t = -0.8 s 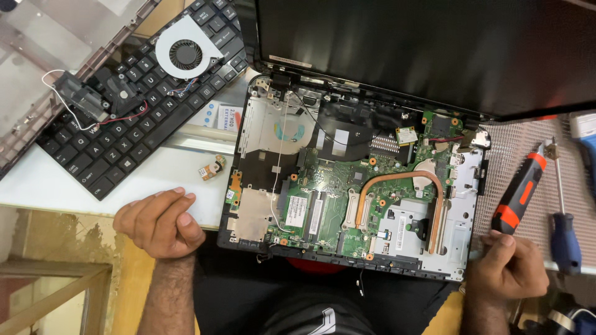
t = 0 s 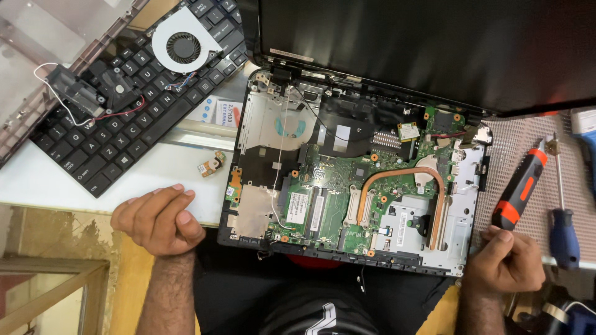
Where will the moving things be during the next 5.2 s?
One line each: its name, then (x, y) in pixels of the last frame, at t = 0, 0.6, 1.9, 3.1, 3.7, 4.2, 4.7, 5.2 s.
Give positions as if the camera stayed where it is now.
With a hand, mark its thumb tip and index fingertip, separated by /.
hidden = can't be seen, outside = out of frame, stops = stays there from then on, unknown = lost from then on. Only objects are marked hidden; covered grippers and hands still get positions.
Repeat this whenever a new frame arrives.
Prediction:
small cable with white connector: (263, 255) (263, 255) (263, 255) (263, 255) (263, 255) (263, 255) (263, 255) (273, 264)

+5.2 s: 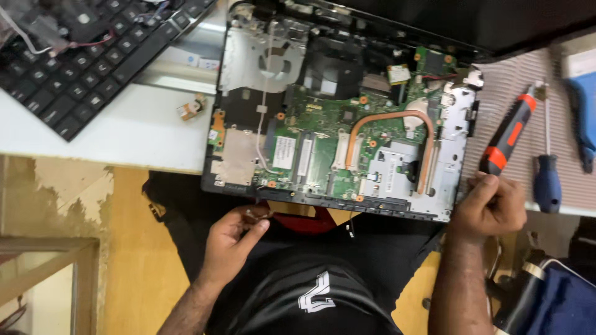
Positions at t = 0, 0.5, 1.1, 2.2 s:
small cable with white connector: (261, 215) (262, 215) (261, 217) (258, 227)
left hand: (266, 224)/(266, 213) (268, 224)/(269, 219) (267, 222)/(270, 217) (279, 234)/(277, 226)

